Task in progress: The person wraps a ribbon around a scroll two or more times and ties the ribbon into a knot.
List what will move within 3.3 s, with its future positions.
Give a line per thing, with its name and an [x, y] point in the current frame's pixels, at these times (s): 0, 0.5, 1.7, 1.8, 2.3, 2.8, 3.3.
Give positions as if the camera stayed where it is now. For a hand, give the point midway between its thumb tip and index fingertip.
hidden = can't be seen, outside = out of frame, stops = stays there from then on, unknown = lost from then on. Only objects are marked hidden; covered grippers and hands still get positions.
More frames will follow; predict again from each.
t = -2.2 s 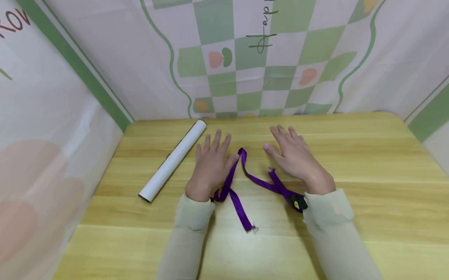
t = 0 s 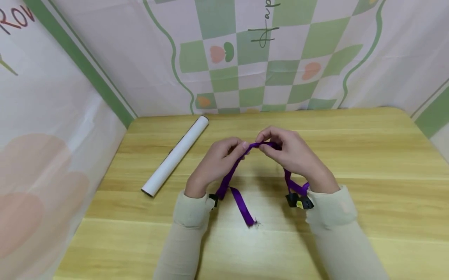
purple satin ribbon: [258, 145] [257, 142] [258, 152] [256, 150] [258, 140] [270, 134] [287, 126]
left hand: [258, 149] [255, 147] [256, 154] [258, 155] [252, 147] [233, 142] [204, 132]
right hand: [267, 146] [270, 140] [271, 150] [270, 149] [279, 139] [296, 130] [328, 122]

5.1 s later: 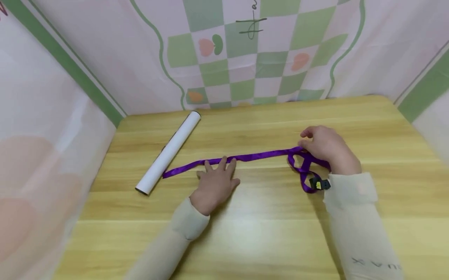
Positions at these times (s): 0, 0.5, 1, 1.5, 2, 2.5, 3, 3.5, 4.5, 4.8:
purple satin ribbon: [274, 153] [281, 153] [291, 158] [287, 160] [293, 159] [292, 155] [266, 153] [267, 154] [264, 158] [265, 158]
left hand: [246, 169] [243, 172] [243, 173] [243, 174] [243, 175] [242, 173] [258, 166] [255, 154] [225, 152] [194, 145]
right hand: [307, 140] [306, 177] [353, 169] [319, 155] [335, 154] [338, 148] [284, 162] stops

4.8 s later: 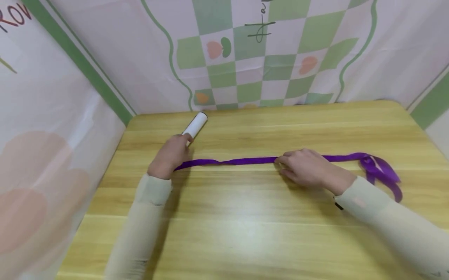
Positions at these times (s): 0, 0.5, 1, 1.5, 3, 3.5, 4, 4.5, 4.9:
purple satin ribbon: [270, 160] [269, 160] [277, 161] [279, 161] [281, 161] [286, 161] [281, 163] stops
white and red rolled scroll: [192, 131] [192, 131] [176, 152] [176, 152] [253, 157] [271, 173] [267, 173] [262, 175] [261, 175]
left hand: [201, 145] [181, 157] [178, 164] [175, 165] [257, 165] [286, 175] [285, 176] [282, 180] [279, 181]
right hand: [287, 167] [288, 169] [313, 159] [336, 161] [329, 161] [327, 162] [311, 162] [305, 163] [312, 157]

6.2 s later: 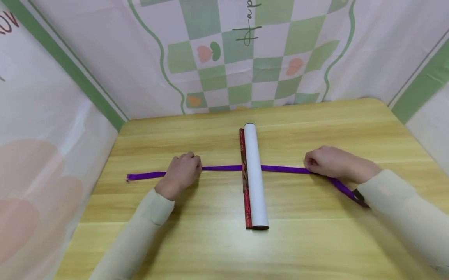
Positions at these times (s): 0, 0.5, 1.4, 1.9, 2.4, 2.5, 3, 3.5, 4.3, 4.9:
purple satin ribbon: [268, 168] [269, 167] [270, 168] [267, 167] [267, 167] [266, 166] [268, 166] [279, 167] [270, 167] [268, 158]
left hand: [209, 169] [198, 169] [198, 174] [212, 174] [200, 182] [198, 185] [209, 197] [273, 170] [324, 126] [323, 179]
right hand: [317, 167] [332, 161] [332, 157] [320, 165] [322, 164] [322, 168] [323, 175] [319, 183] [316, 194] [330, 175]

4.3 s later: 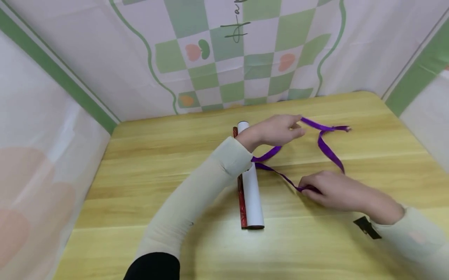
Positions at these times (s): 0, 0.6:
left hand: [315, 123] [315, 176]
right hand: [309, 192] [322, 173]

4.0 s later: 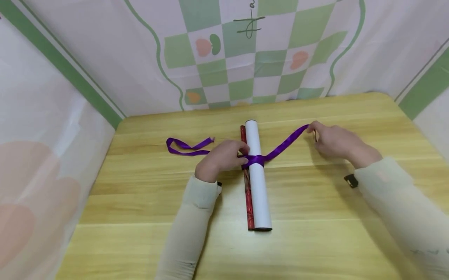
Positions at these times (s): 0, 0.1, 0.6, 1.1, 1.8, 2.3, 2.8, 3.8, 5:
purple satin ribbon: [255, 159] [256, 159] [254, 160] [255, 160] [255, 161] [254, 164] [252, 162] [249, 167] [251, 164]
left hand: [258, 156] [257, 155] [256, 155] [258, 156] [258, 153] [260, 154] [260, 151] [257, 156] [262, 138]
right hand: [322, 137] [317, 136] [292, 141] [282, 144] [273, 159] [268, 168] [267, 167] [265, 163] [265, 155]

